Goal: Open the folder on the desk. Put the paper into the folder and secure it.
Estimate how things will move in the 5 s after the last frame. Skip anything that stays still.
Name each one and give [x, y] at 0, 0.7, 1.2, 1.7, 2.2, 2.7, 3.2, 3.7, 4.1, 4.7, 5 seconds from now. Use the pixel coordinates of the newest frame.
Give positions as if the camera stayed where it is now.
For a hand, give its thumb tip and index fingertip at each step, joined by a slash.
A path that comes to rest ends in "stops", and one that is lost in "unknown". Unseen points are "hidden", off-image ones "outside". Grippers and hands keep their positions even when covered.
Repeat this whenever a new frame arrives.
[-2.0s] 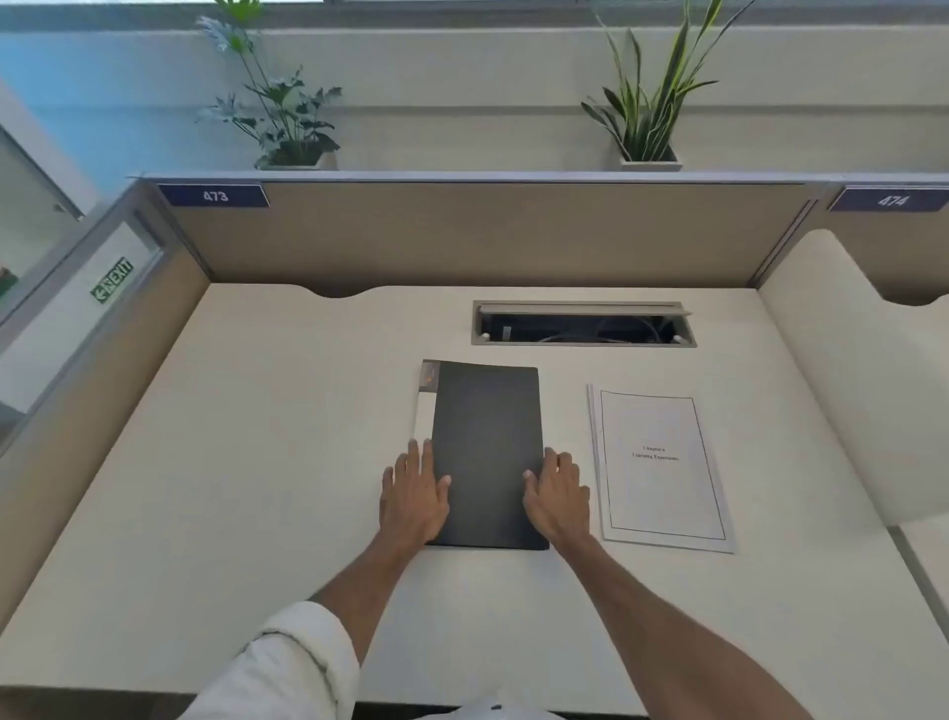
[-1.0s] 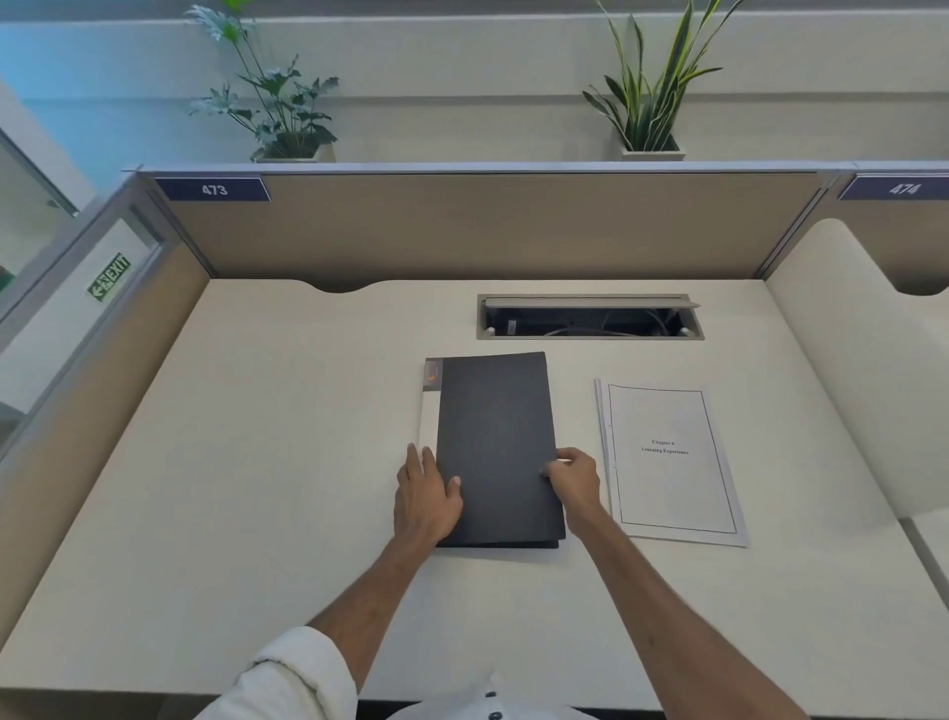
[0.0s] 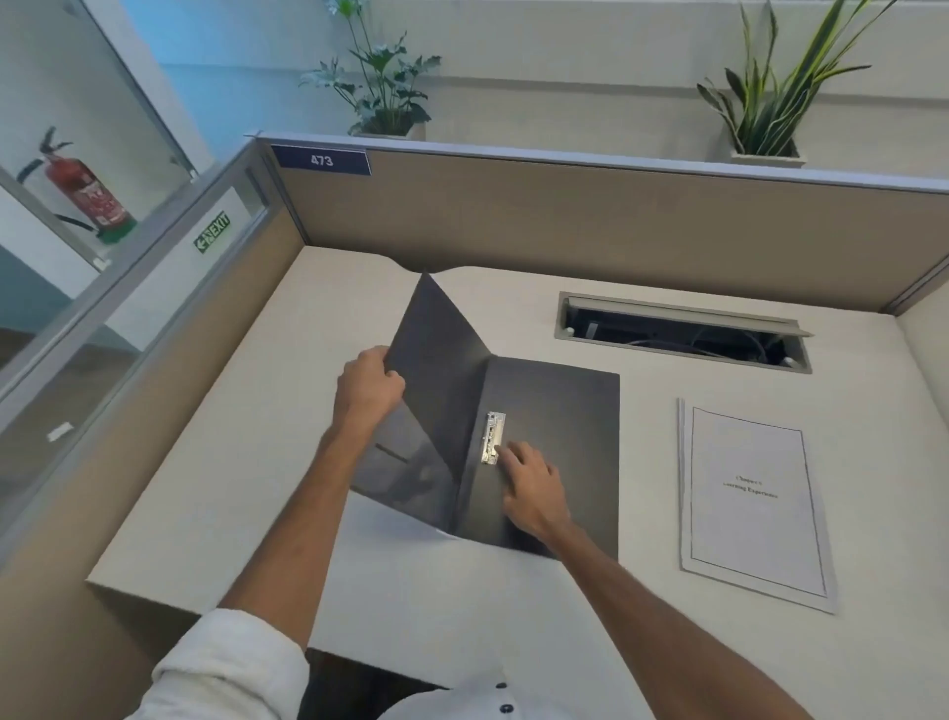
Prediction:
left hand: [384, 379]/[393, 364] [383, 419]/[356, 391] [465, 434]/[446, 390] [495, 452]/[482, 402] [489, 438]/[495, 415] [495, 399]/[504, 396] [489, 413]/[504, 382] [548, 416]/[548, 382] [684, 477]/[672, 439] [704, 488]/[680, 474] [705, 488]/[681, 469]
right hand: [509, 484]/[499, 446] [513, 484]/[510, 441] [528, 468]/[532, 429] [551, 461]/[564, 423] [552, 461]/[565, 425] [553, 461]/[565, 425] [554, 461]/[566, 426] [609, 464]/[619, 422] [750, 490]/[766, 454] [808, 503]/[829, 507] [817, 506]/[824, 507]

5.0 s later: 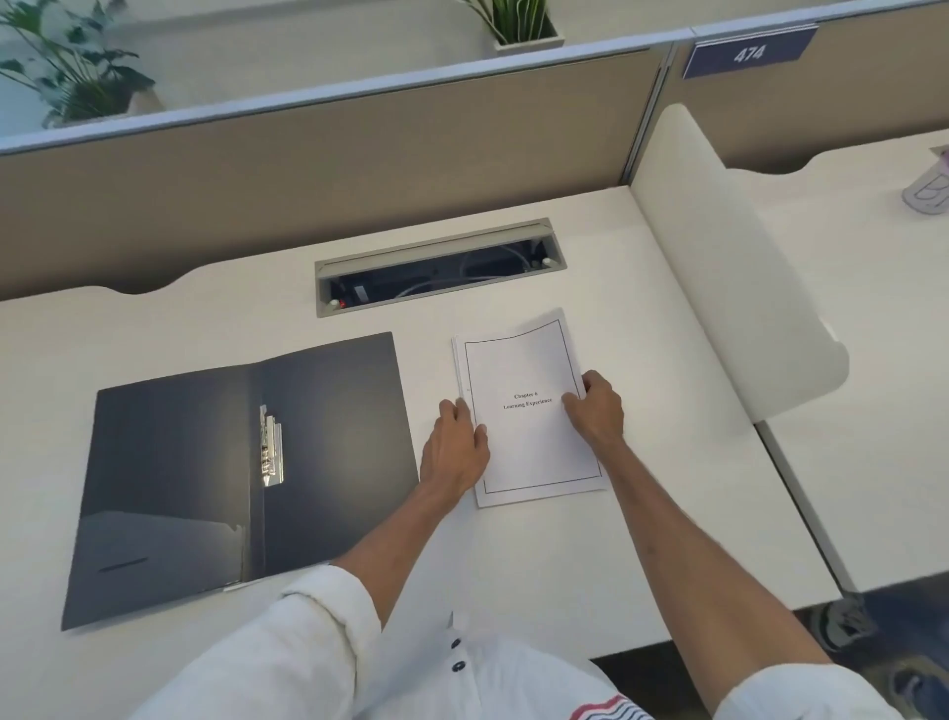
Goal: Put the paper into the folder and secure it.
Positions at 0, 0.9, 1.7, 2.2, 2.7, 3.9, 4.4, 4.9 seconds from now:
stack of white printed paper: [528, 410] [376, 419] [327, 447] [324, 450] [323, 449] [328, 443] stops
left hand: [478, 425]/[460, 412] [296, 459]/[302, 449] [244, 498]/[257, 494] [252, 509]/[262, 503] [259, 515]/[262, 523] [306, 544]/[270, 468] stops
right hand: [575, 401]/[581, 399] [421, 414]/[430, 408] [374, 430]/[385, 427] [379, 434]/[396, 424] [382, 435]/[395, 425] [309, 375]/[301, 358] stops

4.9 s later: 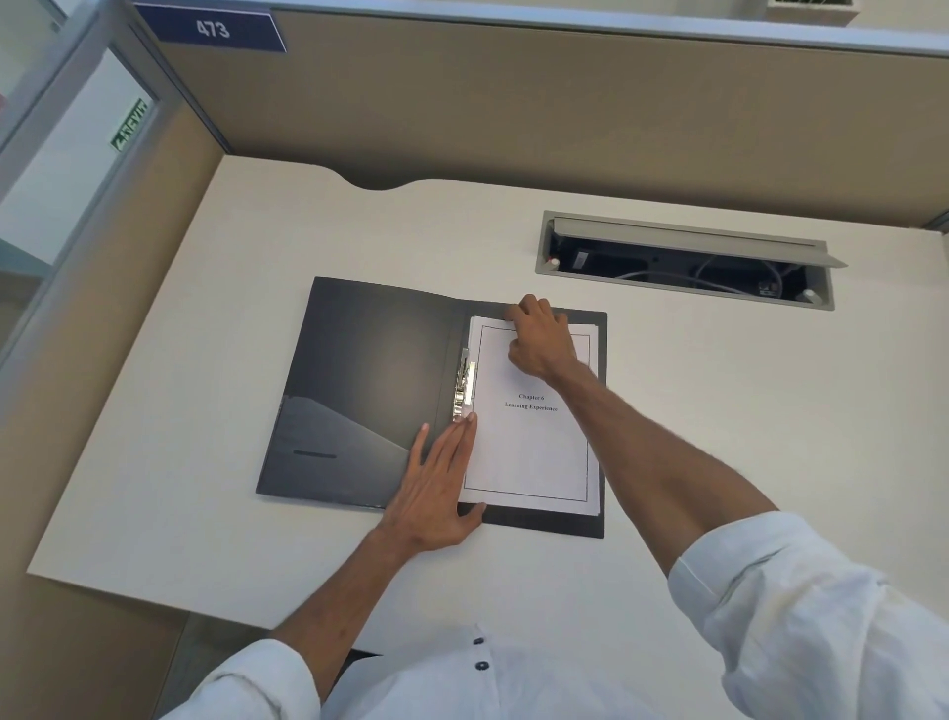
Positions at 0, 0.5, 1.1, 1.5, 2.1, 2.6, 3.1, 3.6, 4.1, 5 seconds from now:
left hand: [485, 502]/[470, 420] [472, 455]/[454, 417] [466, 469]/[459, 463] [469, 470]/[460, 457] [467, 477]/[459, 469] [467, 475]/[454, 455] [446, 420]/[440, 399] [449, 383]/[450, 358] [449, 369]/[465, 343] [451, 403]/[448, 375]
right hand: [528, 340]/[518, 316] [603, 373]/[593, 354] [625, 487]/[605, 472] [626, 496]/[612, 493] [626, 483]/[606, 472] [629, 486]/[611, 481] [532, 442]/[530, 390] [520, 436]/[515, 386] stops

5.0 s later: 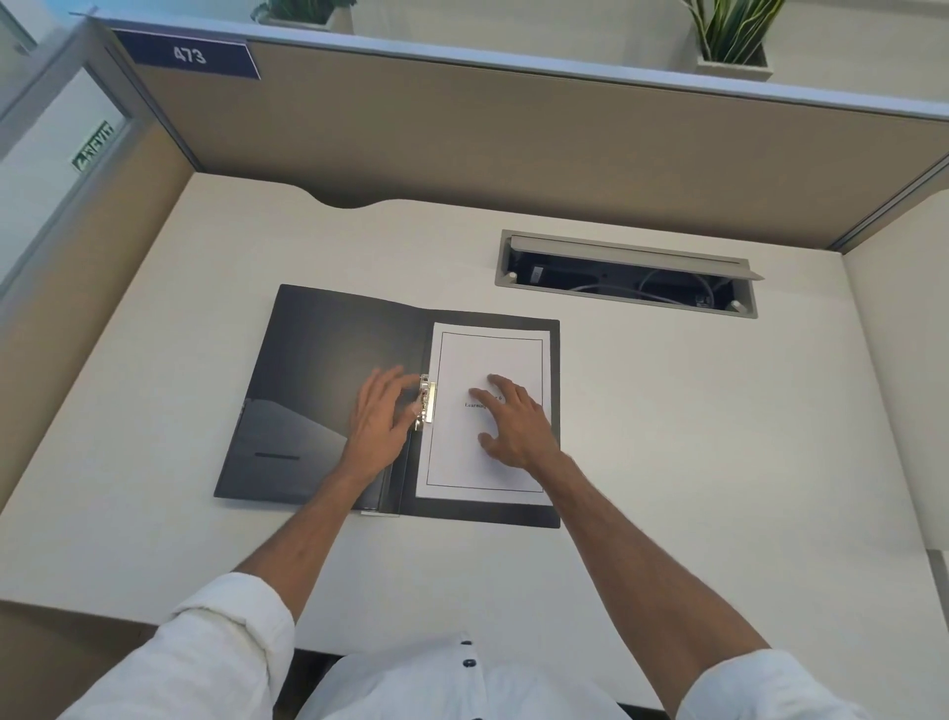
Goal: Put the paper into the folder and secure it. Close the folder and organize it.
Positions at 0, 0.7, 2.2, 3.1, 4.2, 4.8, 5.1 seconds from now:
dark gray clip folder: [405, 405] [405, 407] [392, 409] [496, 419] [480, 413] [409, 361] [409, 322]
left hand: [414, 402]/[411, 377] [425, 420]/[394, 369] [209, 413]/[233, 383] [472, 448]/[471, 402] [447, 457]/[435, 405] [374, 406]/[362, 358] [371, 362]/[365, 317]
right hand: [480, 433]/[477, 387] [480, 434]/[476, 388] [333, 442]/[341, 387] [551, 397]/[549, 383] [474, 472]/[498, 411] [405, 413]/[426, 358] [402, 370]/[426, 321]

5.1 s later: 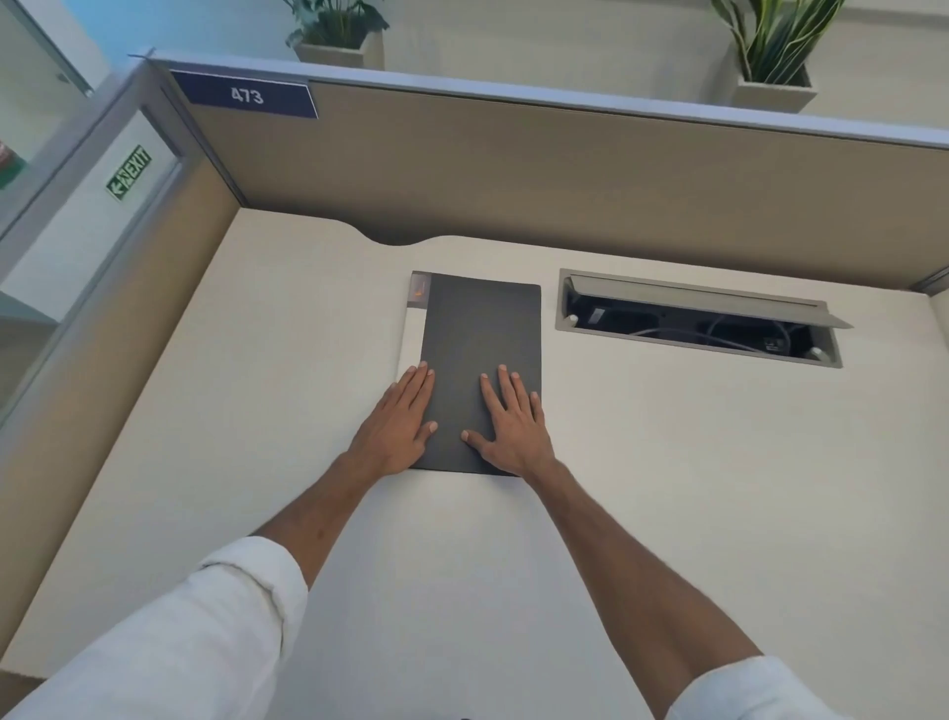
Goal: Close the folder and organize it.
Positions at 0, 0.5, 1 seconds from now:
dark gray clip folder: [470, 373] [480, 329] [480, 317]
left hand: [433, 416]/[425, 367] [441, 365]/[439, 321] [443, 354]/[440, 312]
right hand: [466, 427]/[489, 372] [472, 378]/[498, 330] [475, 367]/[498, 319]

